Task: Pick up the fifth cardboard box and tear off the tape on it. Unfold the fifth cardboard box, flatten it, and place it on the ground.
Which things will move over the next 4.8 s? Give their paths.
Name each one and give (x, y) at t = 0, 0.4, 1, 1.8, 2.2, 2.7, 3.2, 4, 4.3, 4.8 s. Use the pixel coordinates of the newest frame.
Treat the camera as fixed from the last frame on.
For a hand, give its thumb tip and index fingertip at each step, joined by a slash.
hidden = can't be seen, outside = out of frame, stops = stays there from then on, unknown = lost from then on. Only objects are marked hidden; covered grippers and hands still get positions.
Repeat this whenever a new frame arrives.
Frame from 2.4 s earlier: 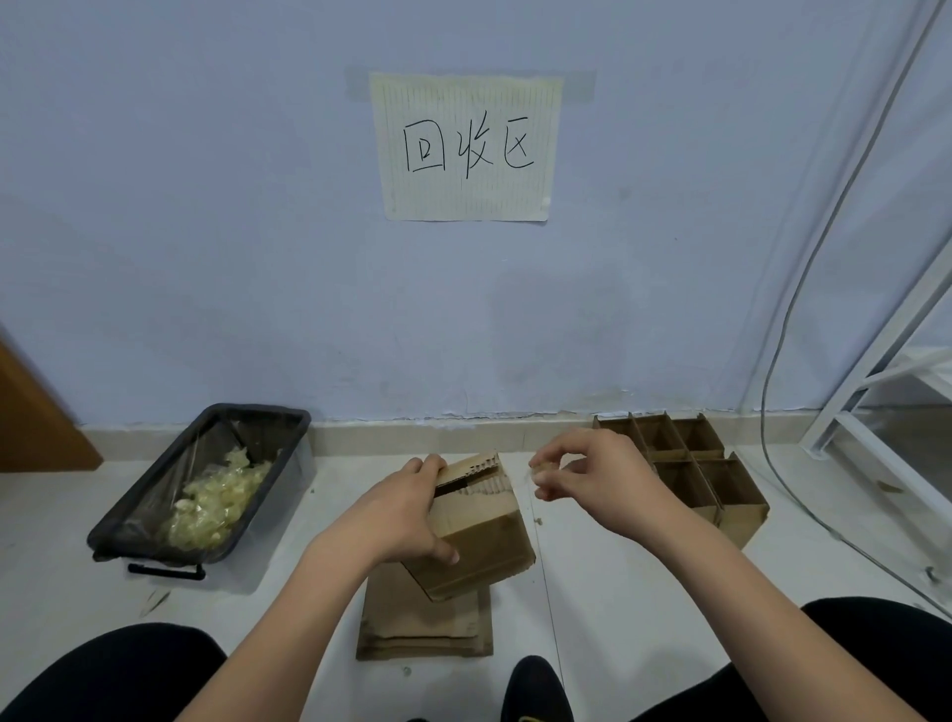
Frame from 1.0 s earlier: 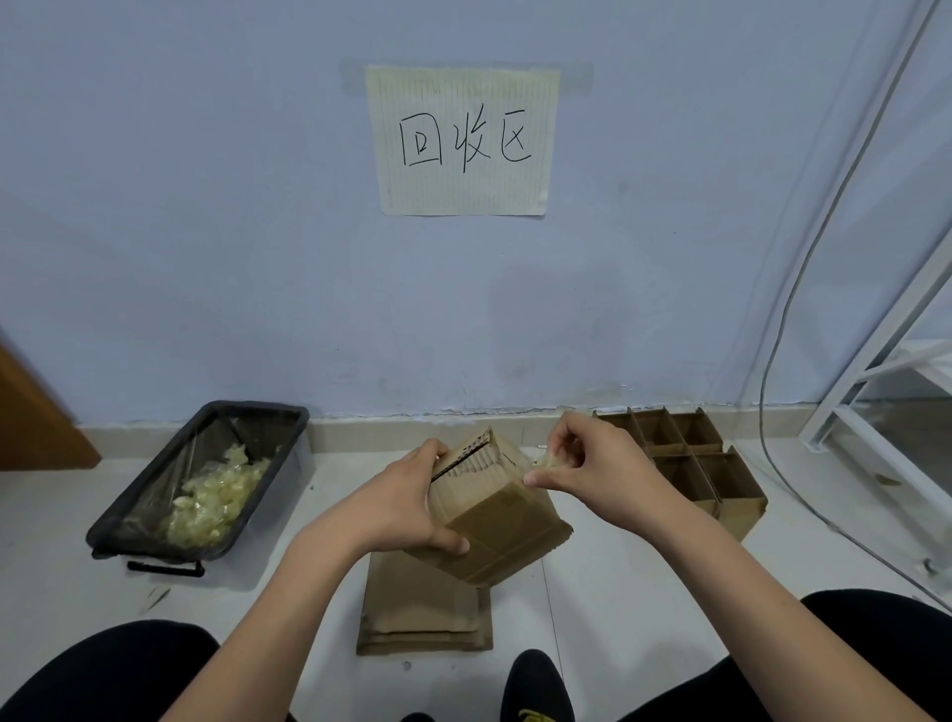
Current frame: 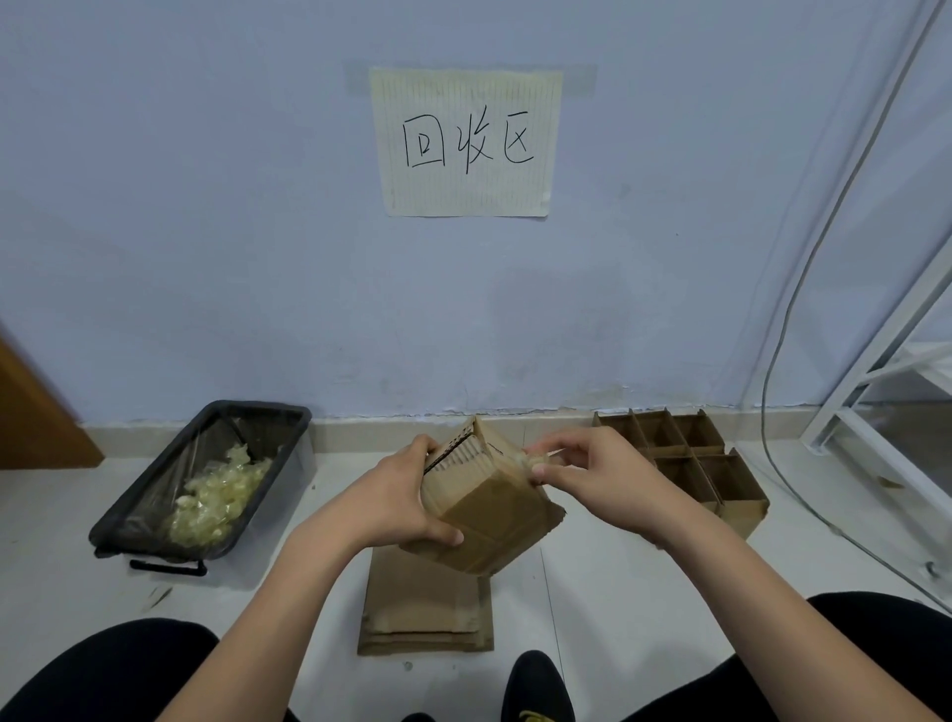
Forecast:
small brown cardboard box: (485, 499) (477, 496) (474, 493) (411, 434) (344, 406) (92, 427) (49, 450) (60, 448) (106, 430) (360, 389)
piece of clear yellowish tape: (531, 463) (552, 449) (538, 448) (500, 459) (434, 444) (246, 451) (223, 482) (211, 475) hidden hidden
left hand: (468, 534)/(447, 454) (459, 532)/(436, 452) (457, 529)/(433, 450) (402, 471)/(365, 407) (341, 439)/(292, 381) (113, 445)/(11, 429) (77, 464)/outside (84, 456)/outside (137, 435)/(32, 441) (367, 390)/(326, 387)
right hand: (530, 467)/(525, 460) (536, 462)/(533, 433) (545, 449)/(533, 388) (509, 449)/(512, 431) (442, 437)/(442, 443) (259, 446)/(259, 432) (231, 487)/(229, 495) (213, 482)/(229, 475) (212, 407)/(213, 420) (386, 367)/(381, 377)

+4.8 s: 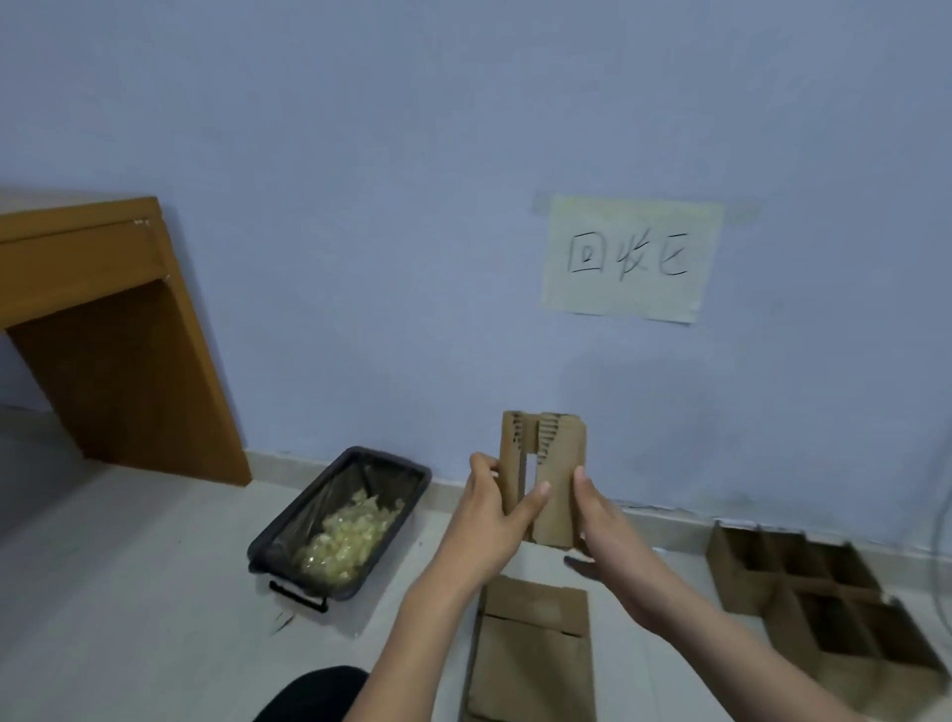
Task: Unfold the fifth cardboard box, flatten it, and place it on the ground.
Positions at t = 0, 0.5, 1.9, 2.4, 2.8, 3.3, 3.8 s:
small brown cardboard box: (543, 476) (618, 530) (604, 519) (630, 516) (600, 559) (545, 624) (525, 664)
left hand: (553, 480)/(510, 469) (606, 546)/(595, 520) (590, 547)/(599, 513) (548, 513)/(488, 458) (561, 530)/(551, 530) (498, 619)/(496, 627) (470, 658)/(475, 661)
right hand: (576, 463)/(553, 466) (674, 540)/(654, 535) (663, 540)/(652, 519) (699, 548)/(697, 532) (685, 546)/(677, 541) (598, 638)/(607, 638) (568, 681)/(580, 683)

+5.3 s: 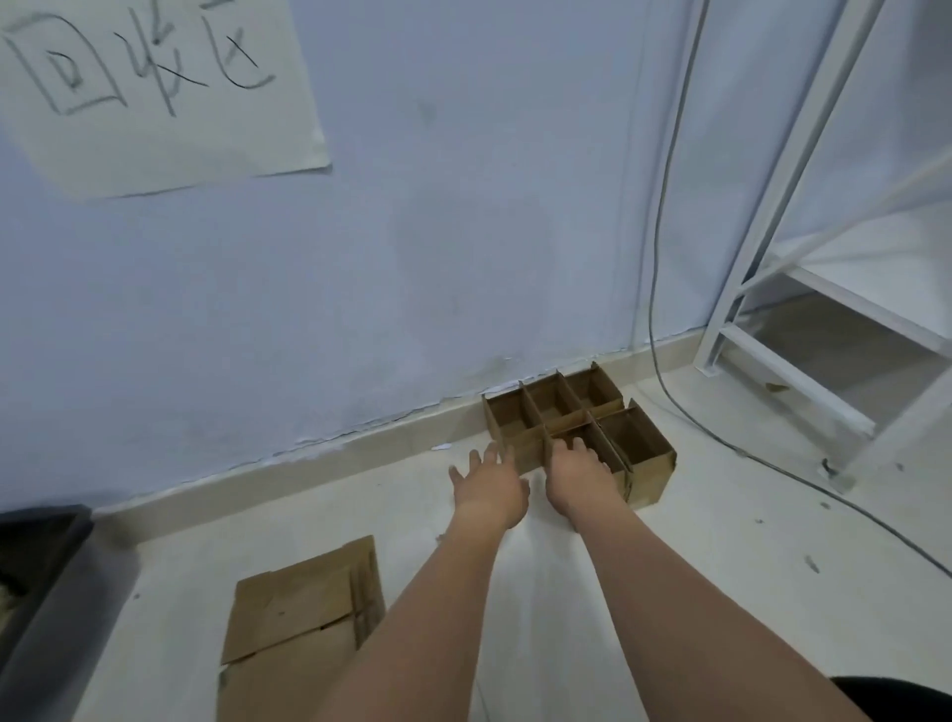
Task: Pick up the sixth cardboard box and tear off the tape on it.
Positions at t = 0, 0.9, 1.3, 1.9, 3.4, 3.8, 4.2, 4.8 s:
small brown cardboard box: (515, 427) (499, 432) (469, 440) (178, 658) (260, 672) (249, 676) (263, 673) (242, 668)
left hand: (521, 477)/(505, 444) (501, 454)/(501, 457) (453, 432)/(455, 431) (82, 643)/(79, 680) (272, 657)/(283, 624) (257, 650)/(275, 629) (284, 660)/(297, 618) (269, 651)/(287, 631)
right hand: (560, 479)/(556, 441) (530, 449)/(524, 445) (492, 410)/(477, 414) outside/(263, 533) (323, 635)/(345, 528) (294, 636)/(337, 532) (328, 627)/(346, 531) (311, 622)/(322, 630)

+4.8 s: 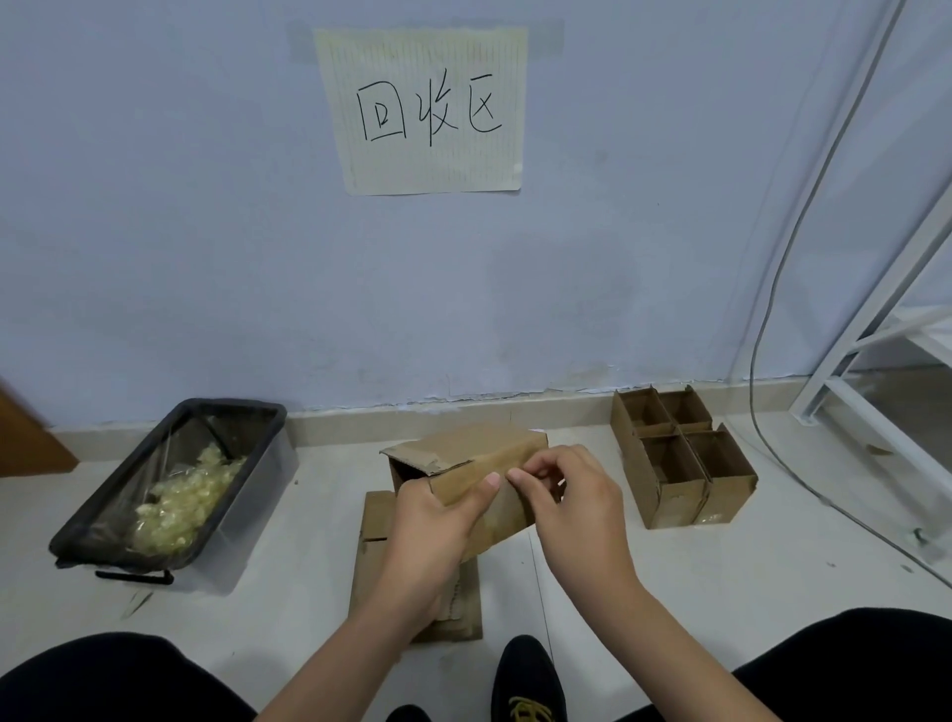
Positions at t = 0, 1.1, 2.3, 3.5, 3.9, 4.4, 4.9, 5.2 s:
small brown cardboard box: (472, 484) (479, 488) (462, 493) (462, 503) (457, 507) (460, 508) (455, 495) (457, 499)
left hand: (497, 472)/(503, 467) (479, 462)/(478, 473) (468, 468)/(458, 488) (460, 475)/(464, 484) (459, 479)/(462, 483) (460, 480)/(462, 484) (453, 469)/(457, 472) (457, 471)/(460, 474)
right hand: (514, 469)/(521, 473) (570, 454)/(561, 437) (500, 501)/(498, 465) (492, 514)/(489, 473) (491, 515)/(486, 479) (493, 513)/(491, 477) (493, 503)/(496, 495) (499, 497)/(507, 506)

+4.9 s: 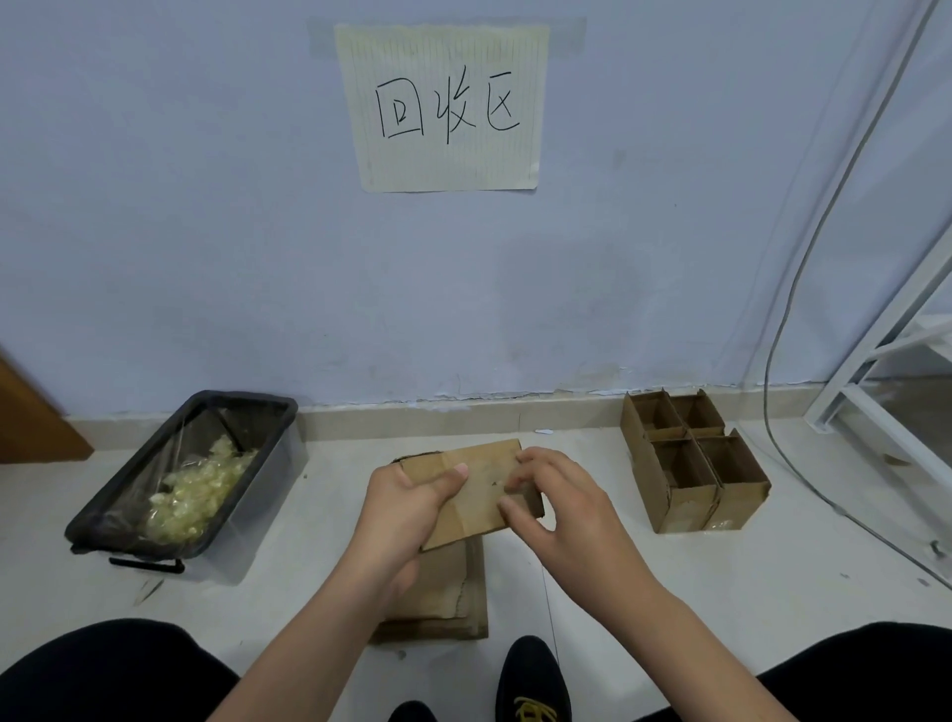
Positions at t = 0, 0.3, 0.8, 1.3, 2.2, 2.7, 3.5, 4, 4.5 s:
piece of clear yellowish tape: (509, 485) (517, 488) (548, 476) (530, 480) (530, 474) (519, 489) (507, 496) (532, 483) (538, 486)
left hand: (465, 467)/(469, 470) (470, 469)/(472, 472) (468, 470)/(469, 468) (465, 471)/(465, 468) (471, 464)/(470, 472) (474, 472)/(452, 503) (467, 474)/(432, 498) (465, 472)/(441, 497) (452, 469)/(451, 468)
right hand: (505, 502)/(508, 494) (511, 497)/(519, 506) (570, 457)/(553, 441) (530, 481)/(511, 474) (528, 472)/(525, 455) (509, 494)/(514, 480) (498, 502)/(510, 500) (535, 476)/(536, 485) (555, 467)/(530, 466)

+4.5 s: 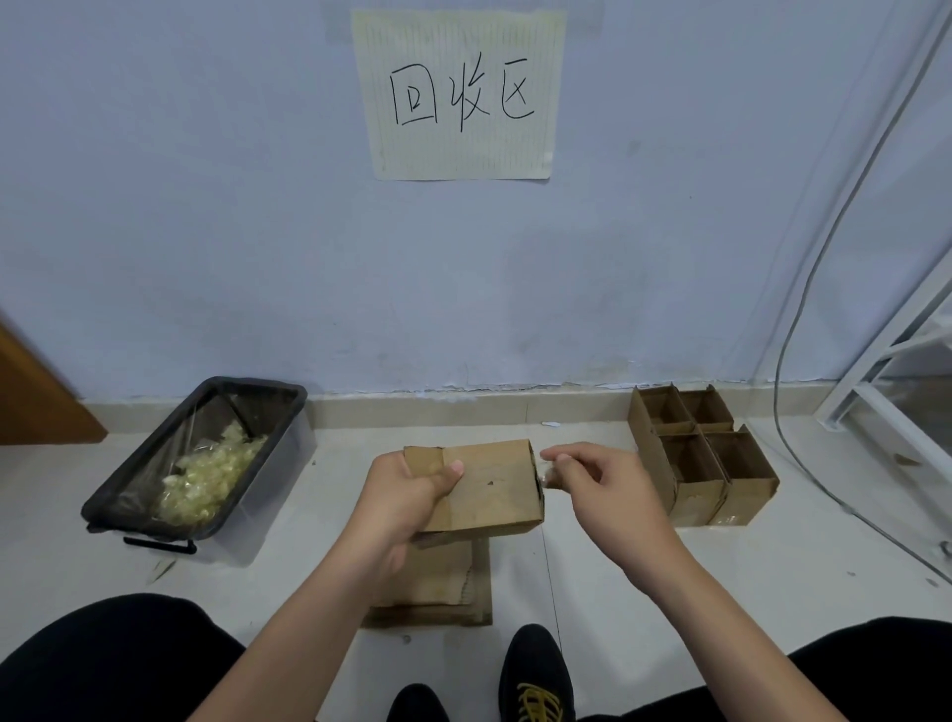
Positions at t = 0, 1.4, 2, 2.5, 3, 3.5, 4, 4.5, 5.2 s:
small brown cardboard box: (473, 490) (513, 514) (506, 511) (506, 527) (506, 527) (510, 517) (502, 521) (545, 569) (524, 557)
piece of clear yellowish tape: (547, 475) (533, 472) (532, 480) (531, 497) (528, 493) (557, 474) (551, 495) (526, 514) (544, 493)
left hand: (462, 456)/(461, 455) (524, 523)/(528, 455) (514, 532)/(525, 467) (514, 543)/(525, 474) (510, 540)/(520, 471) (505, 520)/(509, 455) (480, 553)/(489, 454) (534, 594)/(533, 477) (508, 578)/(531, 470)
right hand: (564, 457)/(540, 455) (545, 472)/(537, 471) (549, 478)/(537, 481) (532, 499)/(532, 491) (531, 494)/(535, 481) (555, 460)/(547, 467) (539, 500)/(541, 485) (512, 503)/(512, 495) (541, 498)/(531, 440)

